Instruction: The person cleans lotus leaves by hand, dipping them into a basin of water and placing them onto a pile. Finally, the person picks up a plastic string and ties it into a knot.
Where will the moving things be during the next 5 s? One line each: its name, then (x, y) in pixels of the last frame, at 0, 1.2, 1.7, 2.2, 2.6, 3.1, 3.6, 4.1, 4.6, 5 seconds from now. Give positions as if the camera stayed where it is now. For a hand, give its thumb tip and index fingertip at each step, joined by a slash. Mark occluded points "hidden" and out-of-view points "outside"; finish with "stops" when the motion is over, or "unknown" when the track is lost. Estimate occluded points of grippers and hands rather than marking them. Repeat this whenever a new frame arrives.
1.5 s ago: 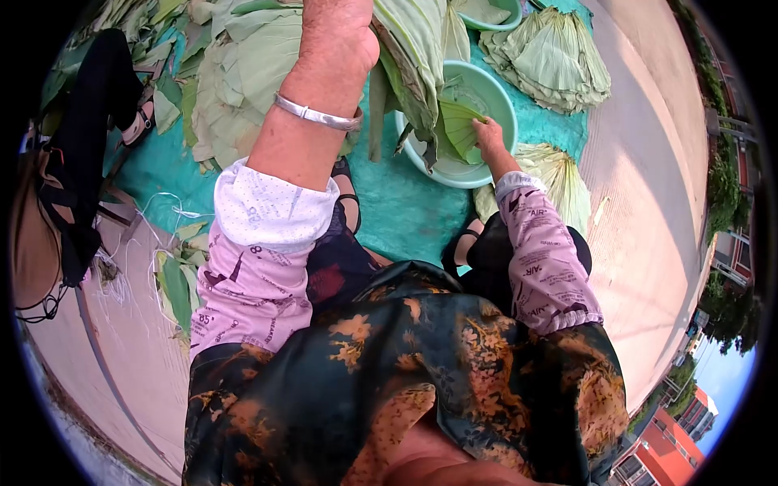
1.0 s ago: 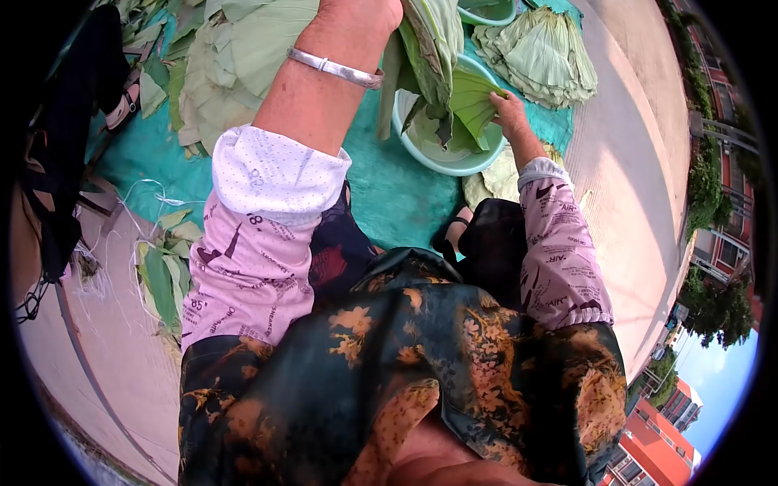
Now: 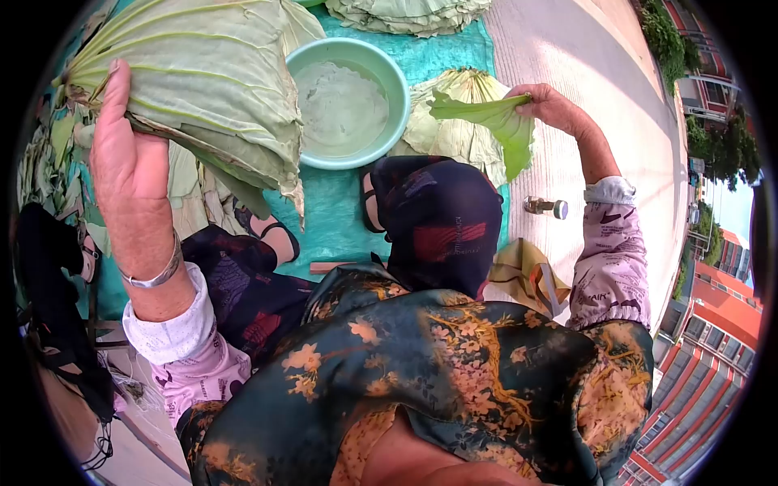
bunch of lotus leaves: (207, 91) (145, 226) (152, 183) (121, 124) (102, 71) (112, 132) (111, 192) (125, 135) (66, 186) (122, 304)
green lotus leaf: (498, 124) (493, 116) (483, 109) stops
small wooden folding stool: (331, 267) (331, 267) (331, 267) (331, 267) (335, 278) (341, 292) (346, 305) (338, 315) hidden hidden
left hand: (120, 67)/(130, 53) (29, 235)/(32, 201) (58, 199)/(64, 182) unknown
right hand: (520, 111)/(506, 102) (488, 87)/(498, 70) (441, 113)/(444, 106) unknown

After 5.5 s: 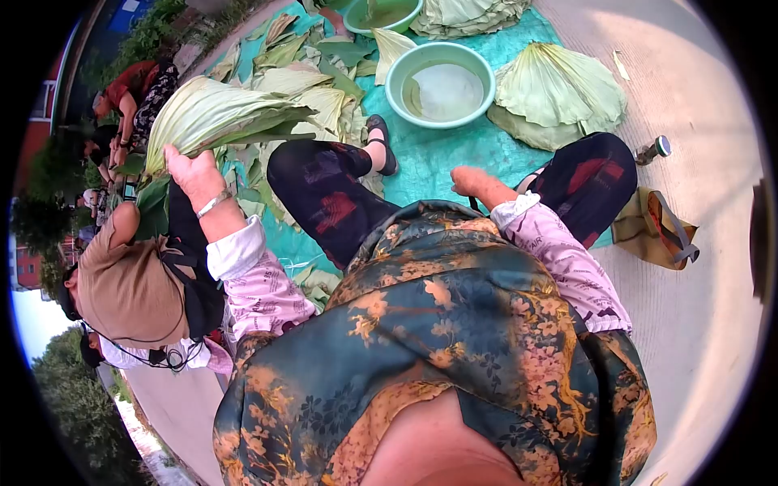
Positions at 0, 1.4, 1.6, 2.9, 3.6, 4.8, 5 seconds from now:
bunch of lotus leaves: (221, 117) (264, 70) (263, 67) (278, 66) (345, 94) (334, 98) (334, 85)
teal plastic basin: (440, 85) (429, 74) (426, 81) (419, 123) (412, 126) stops
green lotus leaf: hidden hidden hidden hidden hidden (370, 102) (389, 102)
left hand: (165, 142)/(174, 124) (191, 80)/(198, 69) (196, 78)/(203, 67) (226, 67)/(234, 58) (329, 68)/(342, 61) (326, 69)/(337, 60) (300, 60)/(305, 52)
right hand: (453, 190)/(459, 185) (442, 112)/(445, 114) (437, 121)/(440, 123) (431, 172)/(436, 183) (337, 53)/(333, 29) (382, 67)/(381, 55) (397, 73)/(393, 54)

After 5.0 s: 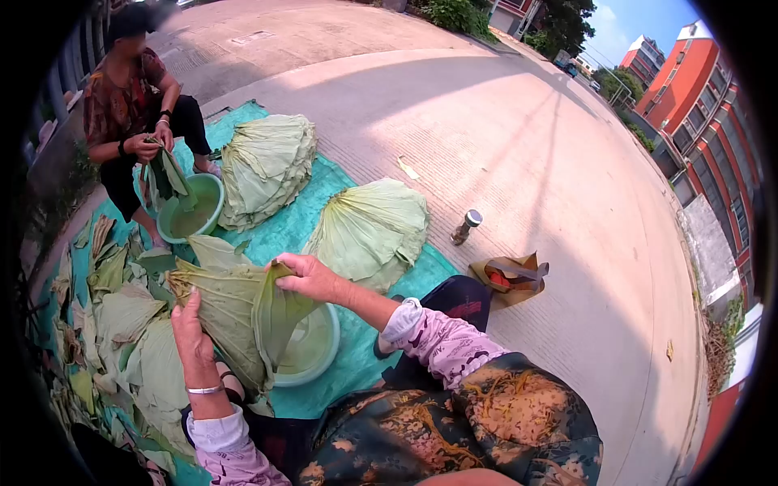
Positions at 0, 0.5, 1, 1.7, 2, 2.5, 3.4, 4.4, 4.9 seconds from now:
bunch of lotus leaves: (229, 310) (178, 299) (178, 311) (169, 305) (168, 304) (174, 307) (182, 309) (197, 296) (195, 288)
green lotus leaf: (282, 310) (277, 317) (298, 341) (274, 329) (288, 331) (274, 329) (292, 317) (348, 244) (340, 246)
left hand: (194, 289)/(193, 281) (131, 292)/(135, 289) (134, 298)/(138, 289) (131, 297)/(134, 291) (128, 295)/(133, 287) (131, 297)/(134, 288) (134, 299)/(135, 293) (160, 274)/(157, 273) (156, 270)/(154, 271)
right hand: (279, 283)/(270, 268) (275, 307)/(266, 299) (300, 330)/(294, 324) (274, 321)/(269, 317) (299, 339)/(294, 335) (287, 326)/(282, 321) (294, 296)/(284, 290) (351, 211)/(344, 207) (346, 206)/(345, 198)

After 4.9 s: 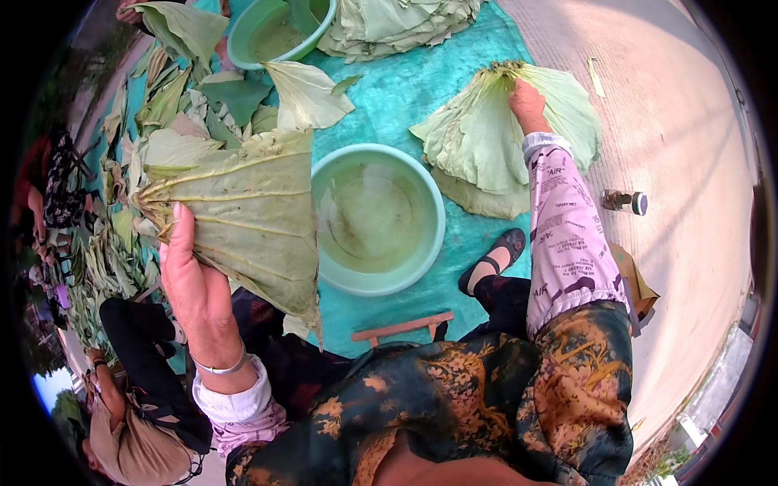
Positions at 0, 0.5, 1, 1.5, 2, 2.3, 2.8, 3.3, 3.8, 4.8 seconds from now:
bunch of lotus leaves: (249, 219) (243, 221) (234, 276) (250, 298) (285, 298) (293, 299) (294, 313) (298, 313) (282, 298) (215, 290)
small green leaf scrap: hidden hidden hidden hidden hidden hidden hidden hidden (283, 233) (561, 103)
left hand: (177, 208)/(180, 189) (180, 205)/(187, 184) (183, 251)/(191, 221) (210, 267)/(216, 238) (229, 290)/(241, 253) (206, 279)/(236, 243) (210, 277)/(222, 230) (249, 255)/(212, 224) (237, 267)/(224, 234) (148, 272)/(134, 261)
right hand: (513, 94)/(514, 82) (495, 108)/(498, 91) (257, 205)/(237, 169) (247, 273)/(222, 247) (265, 243)/(248, 212) (266, 245)/(252, 212) (252, 278)/(236, 235) (252, 274)/(237, 244) (281, 231)/(286, 208) (579, 117)/(575, 119)

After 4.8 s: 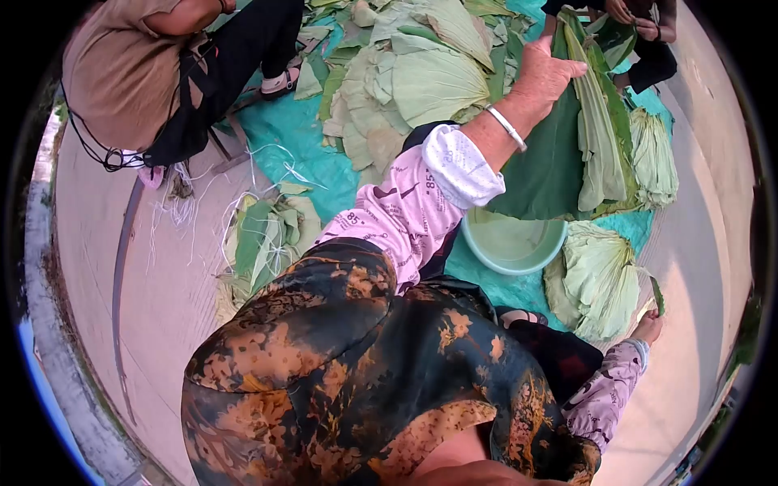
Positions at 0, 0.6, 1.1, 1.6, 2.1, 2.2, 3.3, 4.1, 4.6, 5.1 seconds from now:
bunch of lotus leaves: (574, 134) (567, 101) (577, 112) (603, 194) (605, 217) (605, 213) (597, 199) (564, 112) (578, 135) (585, 136)
small green leaf scrap: (656, 294) (700, 127) hidden hidden hidden hidden hidden hidden hidden hidden
brown-spotted yellow-green lotus leaf: hidden hidden hidden hidden hidden hidden (622, 235) (587, 215) (551, 213) (527, 232)
left hand: (587, 69)/(578, 49) (577, 64)/(566, 51) (588, 75)/(590, 68) (637, 150)/(635, 131) (643, 172)/(645, 156) (644, 168)/(645, 154) (637, 172)/(640, 159) (586, 64)/(574, 42) (604, 73)/(600, 52) (609, 71)/(602, 55)
right hand: (657, 309)/(654, 308) (703, 153)/(693, 128) (591, 118)/(580, 83) (646, 179)/(650, 163) (641, 199)/(638, 189) (641, 196)/(640, 186) (639, 189)/(646, 188) (643, 230)/(647, 224) (578, 217)/(579, 207) (552, 230)/(547, 220)

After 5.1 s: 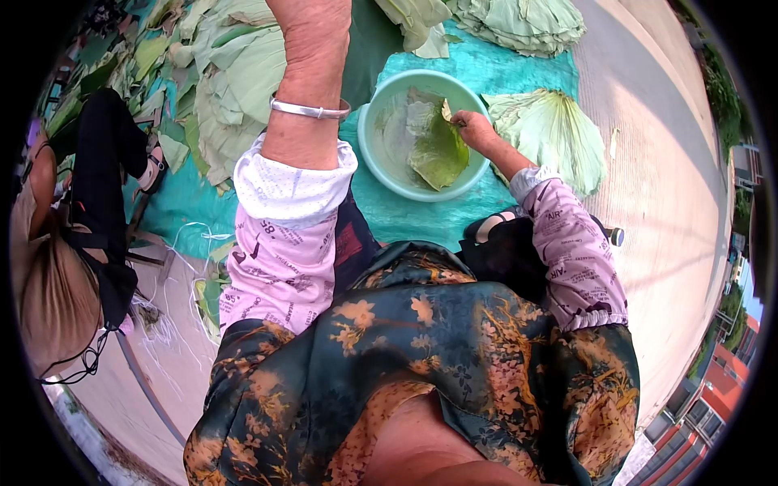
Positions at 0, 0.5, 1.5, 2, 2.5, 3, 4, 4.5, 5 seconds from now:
bunch of lotus leaves: (383, 30) (384, 26) (402, 39) (415, 22) (409, 35) (401, 29) (410, 7) (436, 12) (435, 20)
brown-spotted yellow-green lotus leaf: (438, 146) (430, 144) (421, 152) (416, 156) (425, 152) (452, 141) (460, 127) (566, 123) (548, 155)
right hand: (462, 127)/(451, 120) (461, 131)/(453, 122) (476, 136)/(478, 133) (470, 136)/(470, 134) (480, 132)/(479, 125) (491, 114)/(486, 105) (475, 105)/(478, 92) (589, 97)/(588, 96) (588, 115)/(588, 115)

